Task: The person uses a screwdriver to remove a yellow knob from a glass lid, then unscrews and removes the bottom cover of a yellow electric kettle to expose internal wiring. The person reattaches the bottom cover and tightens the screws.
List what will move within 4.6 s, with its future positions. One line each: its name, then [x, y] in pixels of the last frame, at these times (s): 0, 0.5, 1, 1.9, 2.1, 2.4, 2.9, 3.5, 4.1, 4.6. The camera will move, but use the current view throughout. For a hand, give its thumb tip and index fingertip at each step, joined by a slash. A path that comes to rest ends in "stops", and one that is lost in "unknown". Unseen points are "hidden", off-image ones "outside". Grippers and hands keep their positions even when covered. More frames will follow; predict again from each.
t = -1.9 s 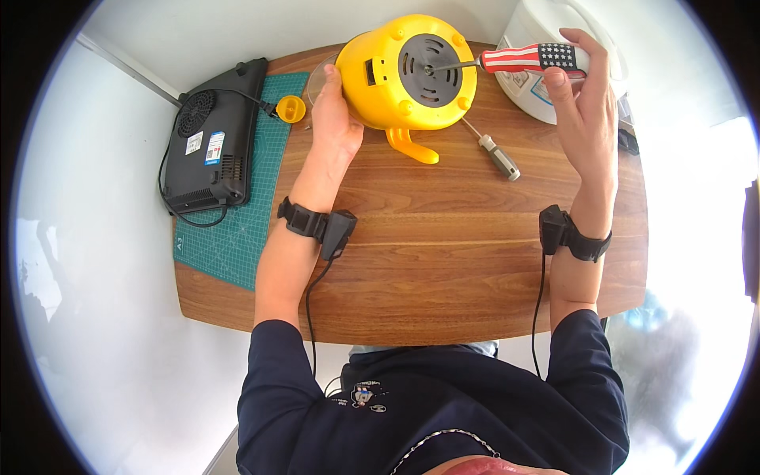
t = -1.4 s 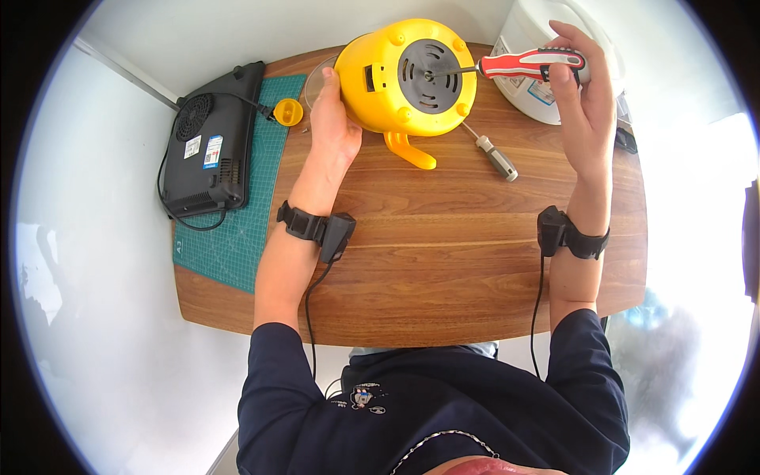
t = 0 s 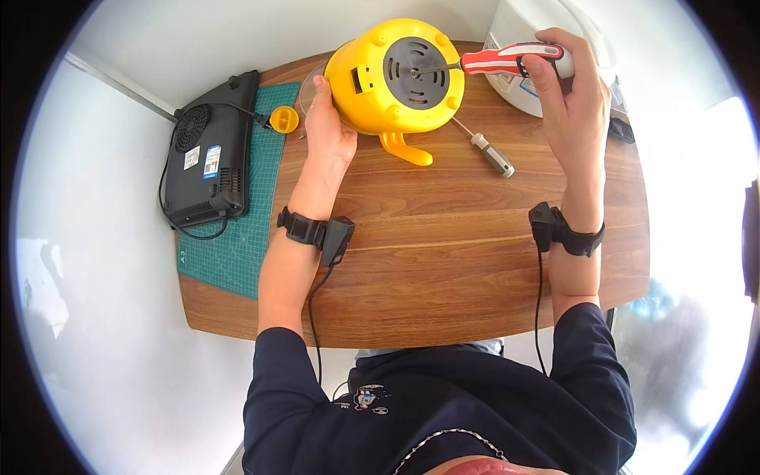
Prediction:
yellow electric kettle: [393, 77] [393, 78] [393, 78] [395, 80] [394, 79] [393, 79] [395, 79] [393, 79] [385, 74] [365, 67]
stars-and-stripes screwdriver: [499, 61] [499, 59] [500, 63] [506, 66] [502, 65] [504, 66] [505, 66] [502, 71] [498, 68] [483, 63]
round black vented kettle bottom cover: [417, 72] [419, 74] [418, 73] [422, 77] [420, 74] [422, 74] [422, 75] [420, 74] [413, 68] [399, 62]
left hand: [315, 81]/[339, 69] [316, 79]/[341, 70] [317, 81]/[339, 68] [317, 80]/[339, 68] [318, 80]/[341, 71] [318, 79]/[341, 70] [319, 79]/[341, 70] [317, 79]/[339, 70] [307, 77]/[330, 67] [287, 71]/[307, 61]
right hand: [519, 59]/[539, 32] [526, 54]/[540, 25] [524, 59]/[537, 23] [541, 58]/[545, 24] [535, 59]/[534, 17] [540, 60]/[538, 31] [537, 62]/[541, 23] [539, 65]/[535, 30] [523, 67]/[533, 26] [516, 60]/[517, 36]

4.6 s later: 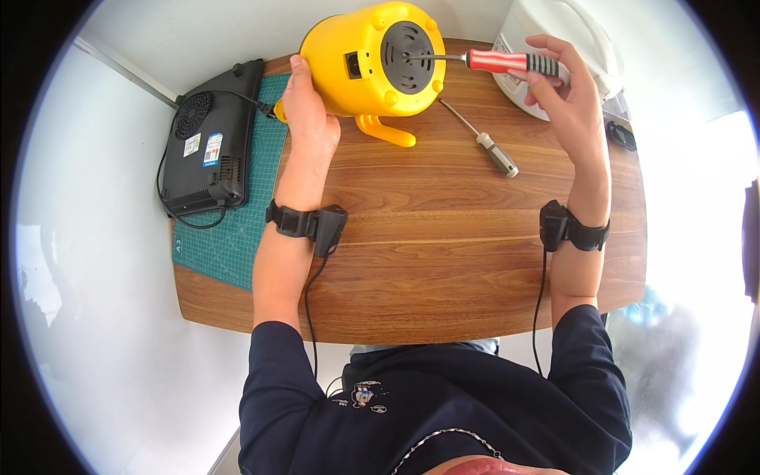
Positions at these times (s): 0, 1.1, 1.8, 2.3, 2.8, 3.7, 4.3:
yellow electric kettle: [373, 61] [349, 52] [340, 53] [344, 52] [386, 62] [402, 67] [361, 54]
stars-and-stripes screwdriver: [494, 62] [494, 56] [483, 54] [527, 25] [502, 65] [489, 75] [495, 56]
round black vented kettle bottom cover: [407, 57] [397, 44] [389, 44] [385, 40] [436, 67] [460, 86] [408, 46]
left hand: [293, 61]/[314, 51] [262, 53]/[292, 43] [255, 53]/[285, 43] [257, 55]/[285, 43] [298, 55]/[327, 48] [327, 63]/[360, 64] [274, 62]/[302, 51]
right hand: [527, 61]/[528, 38] [539, 52]/[527, 33] [524, 68]/[518, 39] [553, 55]/[531, 31] [463, 79]/[460, 77] [456, 82]/[457, 84] [519, 83]/[514, 58]

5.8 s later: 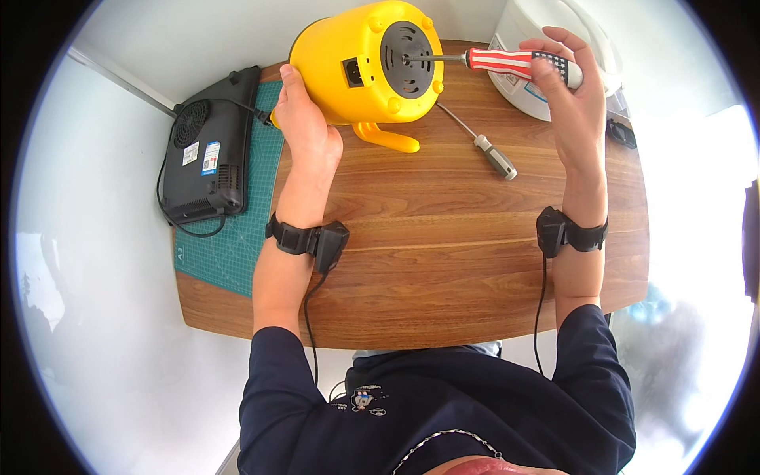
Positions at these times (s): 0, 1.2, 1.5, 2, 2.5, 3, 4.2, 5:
yellow electric kettle: [366, 64] [361, 69] [356, 68] [355, 66] [354, 65] [351, 65] [347, 63] [390, 73]
stars-and-stripes screwdriver: [499, 61] [497, 66] [493, 68] [494, 67] [490, 63] [488, 70] [513, 38] [488, 77]
round black vented kettle bottom cover: [407, 59] [408, 62] [404, 64] [402, 61] [400, 58] [400, 62] [391, 55] [447, 85]
left hand: [280, 69]/[308, 60] [280, 71]/[309, 60] [276, 70]/[306, 60] [272, 69]/[300, 58] [271, 69]/[297, 57] [270, 67]/[297, 57] [263, 68]/[290, 58] [312, 69]/[344, 68]
right hand: [542, 52]/[535, 38] [523, 71]/[538, 33] [527, 63]/[527, 38] [529, 61]/[523, 34] [533, 54]/[522, 37] [527, 65]/[519, 52] [554, 57]/[533, 37] [448, 85]/[445, 86]

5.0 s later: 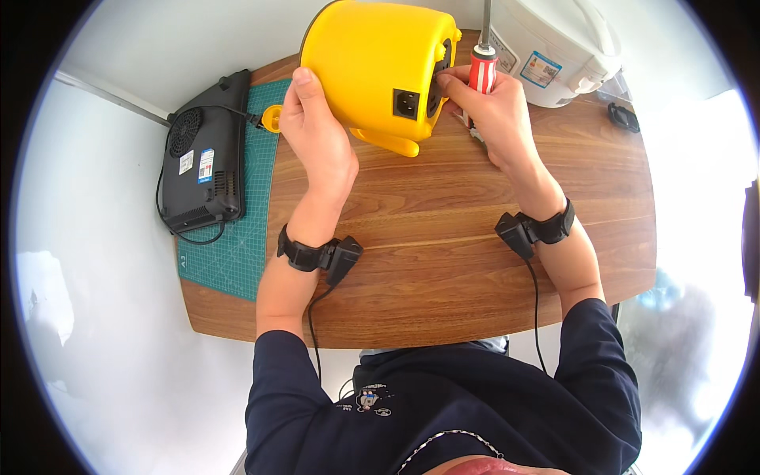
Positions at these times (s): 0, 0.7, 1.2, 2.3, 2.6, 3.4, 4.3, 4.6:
yellow electric kettle: [378, 70] [385, 78] [380, 79] [385, 80] [370, 73] [351, 77] stops
stars-and-stripes screwdriver: [482, 68] [471, 89] [463, 98] [463, 93] [476, 73] [480, 84] [466, 105] [463, 105]
round black vented kettle bottom cover: [438, 78] [439, 88] [436, 82] [438, 89] [424, 74] [397, 81] stops
left hand: [297, 73]/[330, 68] [305, 73]/[333, 66] [299, 70]/[332, 65] [303, 69]/[334, 65] [285, 70]/[315, 62] [282, 69]/[308, 67] stops
right hand: [440, 78]/[438, 78] [443, 91]/[451, 85] [442, 97]/[444, 84] [445, 92]/[450, 83] [441, 85]/[456, 73] [486, 75]/[495, 88] [470, 104]/[477, 105] [471, 101]/[478, 103]

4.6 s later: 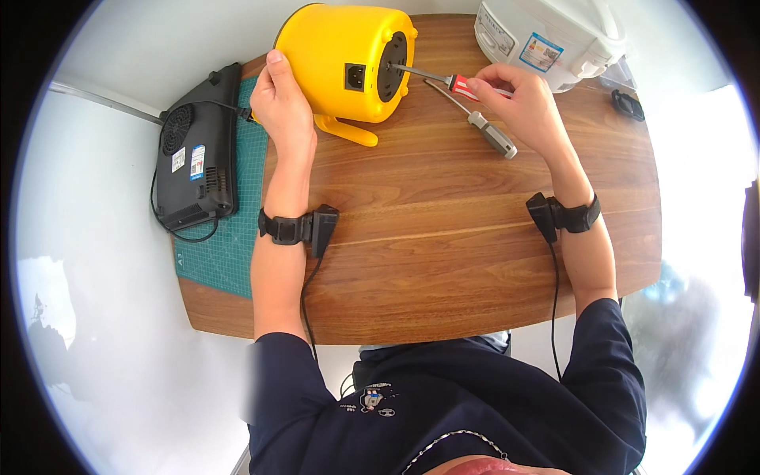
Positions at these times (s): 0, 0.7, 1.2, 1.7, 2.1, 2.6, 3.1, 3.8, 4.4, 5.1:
right hand: [471, 82]/[478, 85] [501, 75]/[486, 66] [519, 68]/[494, 79] [505, 77]/[496, 72] [498, 78]/[495, 70] [498, 74]/[485, 71] [496, 74]/[478, 68] [500, 74]/[481, 71] [494, 82]/[481, 70] [485, 87]/[481, 64]

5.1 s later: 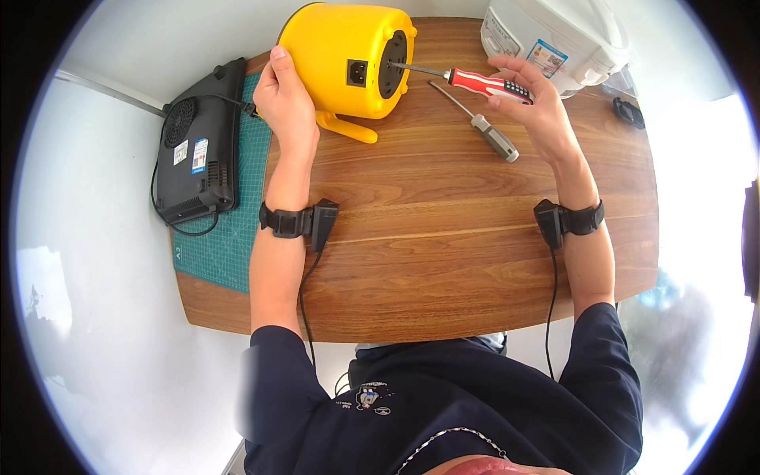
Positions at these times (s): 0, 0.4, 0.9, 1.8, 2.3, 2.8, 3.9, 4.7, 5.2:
stars-and-stripes screwdriver: [468, 81] [468, 81] [468, 82] [471, 80] [471, 82] [475, 85] [490, 98] [486, 85] [480, 89]
round black vented kettle bottom cover: [393, 64] [393, 64] [392, 65] [396, 68] [397, 69] [403, 74] [418, 84] stops
right hand: [493, 86]/[489, 63] [490, 93]/[492, 74] [496, 84]/[493, 73] [499, 88]/[494, 63] [500, 90]/[490, 76] [503, 92]/[494, 79] [515, 100]/[505, 94] [502, 96]/[507, 88] [493, 111]/[504, 91]

